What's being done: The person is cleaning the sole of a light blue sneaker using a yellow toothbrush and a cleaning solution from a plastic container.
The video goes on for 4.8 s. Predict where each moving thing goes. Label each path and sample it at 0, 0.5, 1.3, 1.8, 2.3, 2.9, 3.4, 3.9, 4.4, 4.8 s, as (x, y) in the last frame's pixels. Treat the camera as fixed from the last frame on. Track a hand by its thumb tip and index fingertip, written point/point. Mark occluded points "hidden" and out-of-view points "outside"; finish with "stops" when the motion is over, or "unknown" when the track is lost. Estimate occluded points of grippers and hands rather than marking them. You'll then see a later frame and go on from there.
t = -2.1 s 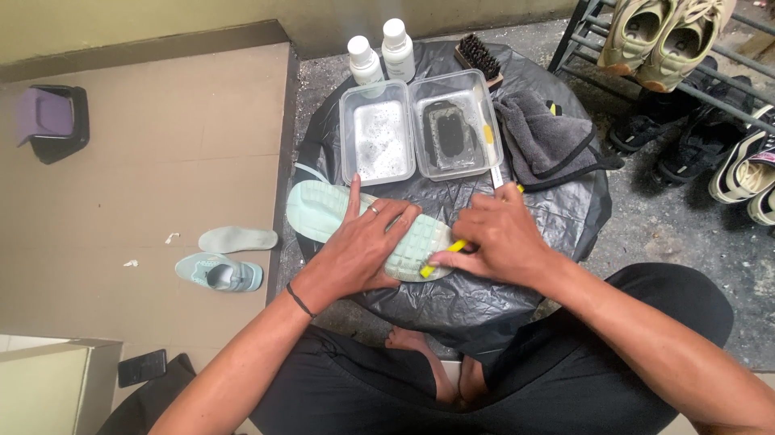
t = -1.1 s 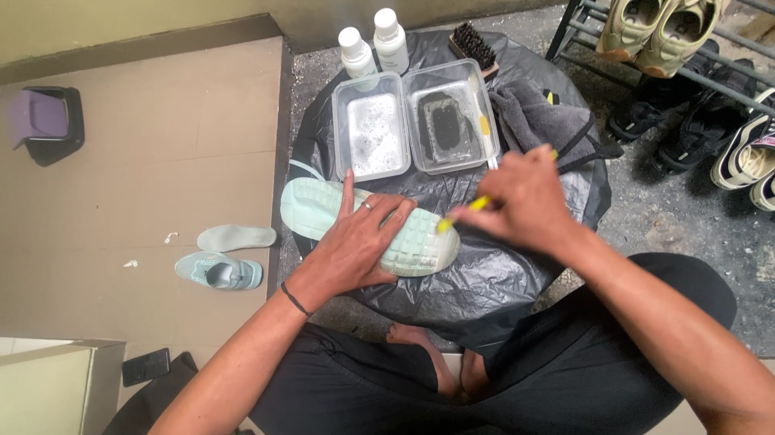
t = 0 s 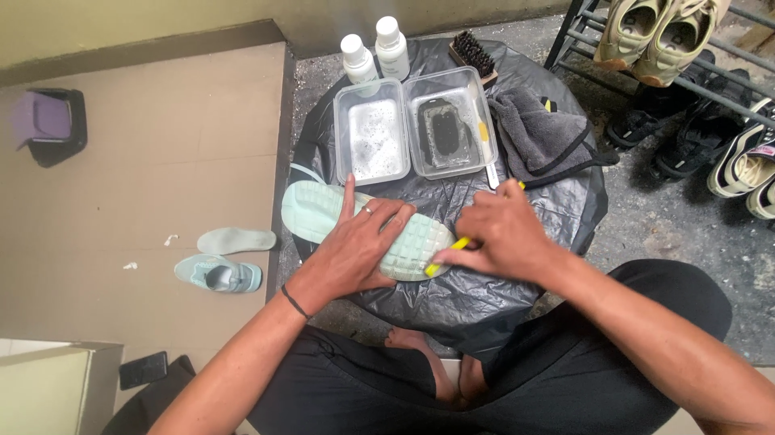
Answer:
yellow toothbrush: (466, 240) (482, 218) (482, 207) (460, 237) (468, 217) (468, 215) (484, 201) (471, 234) (474, 237) (480, 227)
right hand: (436, 257)/(473, 246) (450, 234)/(487, 225) (453, 222)/(488, 213) (427, 253)/(463, 245) (434, 231)/(474, 227) (435, 229)/(473, 224) (448, 215)/(486, 210) (439, 249)/(474, 242) (443, 254)/(478, 241) (447, 241)/(483, 234)

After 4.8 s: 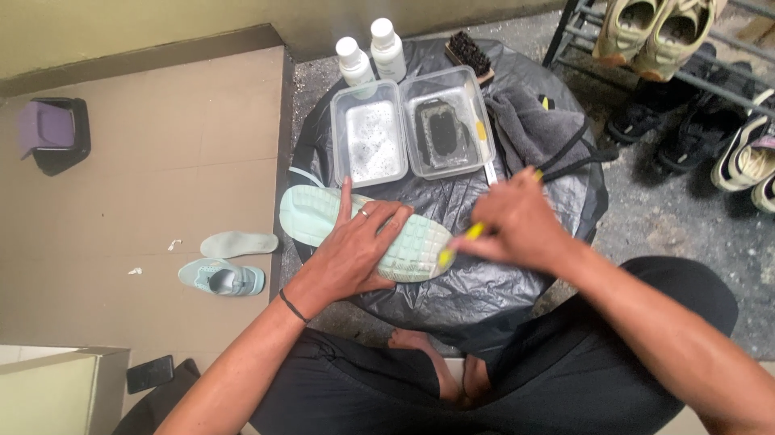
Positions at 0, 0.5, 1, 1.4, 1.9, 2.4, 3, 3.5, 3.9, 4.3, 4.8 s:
yellow toothbrush: (480, 227) (497, 211) (483, 212) (477, 212) (476, 208) (462, 237) (461, 241) (474, 227) (465, 245) (487, 210) (501, 229)
right hand: (447, 242)/(483, 233) (461, 220)/(504, 216) (450, 227)/(489, 222) (444, 221)/(484, 218) (442, 220)/(480, 215) (429, 250)/(467, 246) (429, 252)/(464, 246) (442, 236)/(478, 233) (436, 246)/(472, 241) (455, 221)/(491, 217) (467, 231)/(503, 242)

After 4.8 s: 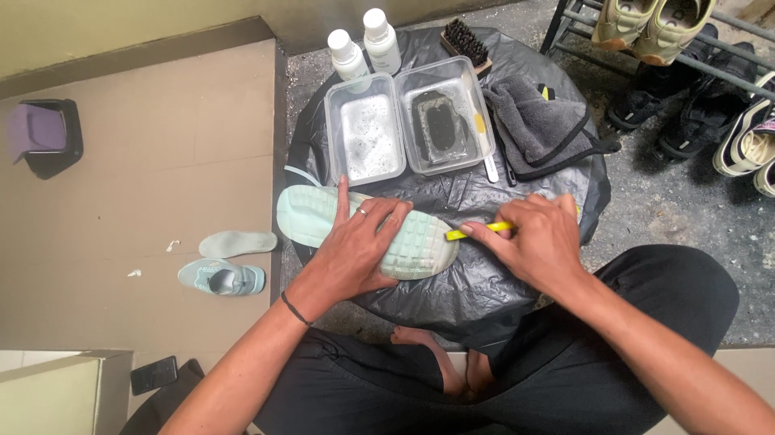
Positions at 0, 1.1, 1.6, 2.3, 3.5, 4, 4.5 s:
yellow toothbrush: (504, 226) (492, 235) (502, 245) (500, 255) (477, 262) (464, 260) (489, 263)
right hand: (468, 229)/(506, 239) (451, 229)/(489, 253) (466, 238)/(506, 264) (466, 248)/(505, 273) (440, 255)/(477, 275) (429, 256)/(465, 271) (455, 259)/(493, 277)

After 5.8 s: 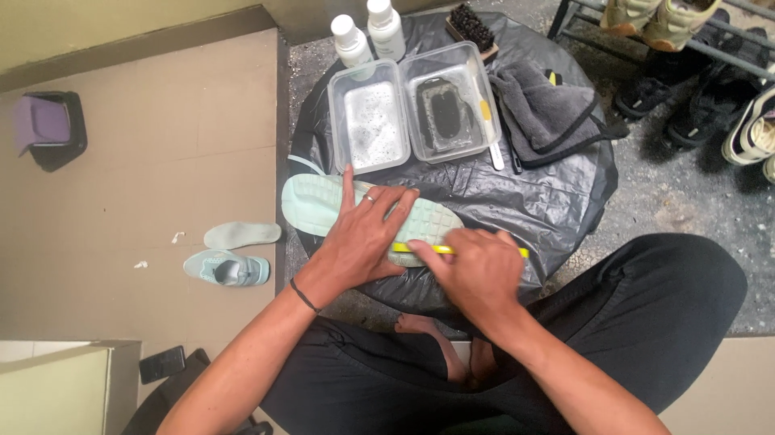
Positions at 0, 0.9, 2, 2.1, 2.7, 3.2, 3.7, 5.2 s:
yellow toothbrush: (449, 250) (474, 243) (467, 237) (480, 209) (494, 201) (484, 233) (520, 191) (400, 131)
gray cleaning cloth: (546, 112) (546, 112) (546, 112) (546, 112) (546, 112) (546, 112) (546, 112) (523, 118)
left hand: (397, 265)/(415, 192) (399, 264)/(415, 190) (398, 269)/(417, 193) (399, 269)/(416, 192) (400, 267)/(417, 191) (399, 269)/(418, 194) (398, 268)/(416, 193) (401, 225)/(399, 184)
right hand: (413, 245)/(448, 264) (439, 243)/(477, 258) (431, 243)/(473, 240) (449, 223)/(495, 220) (462, 211)/(503, 210) (452, 241)/(492, 242) (486, 194)/(524, 202) (520, 98)/(520, 91)

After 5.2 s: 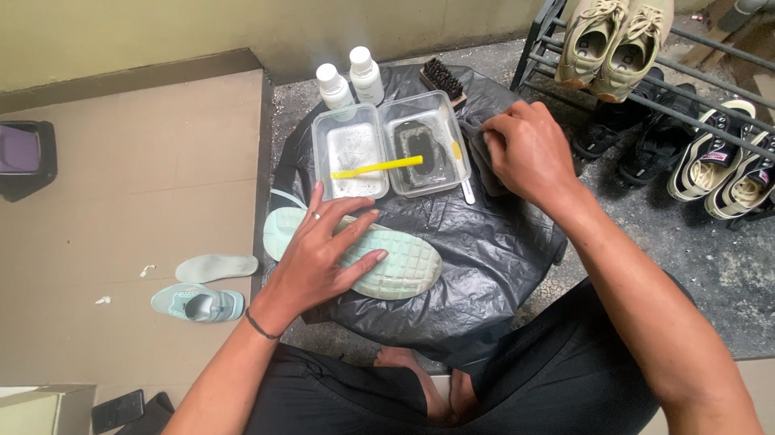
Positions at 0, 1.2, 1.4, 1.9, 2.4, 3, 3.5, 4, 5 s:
gray cleaning cloth: (490, 157) (417, 250) (419, 244) (448, 262) (447, 256) (463, 267) (441, 259) (460, 261) (460, 262)
left hand: (381, 254)/(379, 215) (383, 303)/(400, 226) stops
right hand: (487, 140)/(487, 134) (419, 269)/(405, 253) (422, 264)/(400, 251) (443, 300)/(418, 285) (446, 289)/(419, 280) (444, 300)/(429, 293) (433, 276)/(425, 249) (436, 288)/(417, 280) (411, 286)/(403, 277)

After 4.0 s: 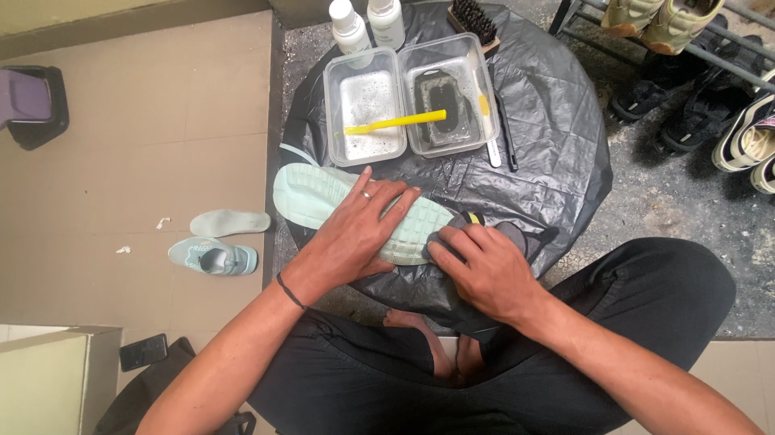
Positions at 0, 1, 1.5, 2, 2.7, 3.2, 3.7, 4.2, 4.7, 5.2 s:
gray cleaning cloth: (478, 230) (480, 229) (481, 235) (487, 237) (487, 243) (499, 233) (508, 230) (506, 221) (491, 236) (457, 217)
right hand: (450, 256)/(431, 246) (423, 253)/(415, 243) (419, 254)/(419, 246) (427, 254)/(425, 247) (465, 253)/(465, 245) (448, 256)/(443, 252) (446, 247)/(442, 244) (440, 244)/(433, 240) (431, 265)/(425, 260) (439, 222)/(438, 216)

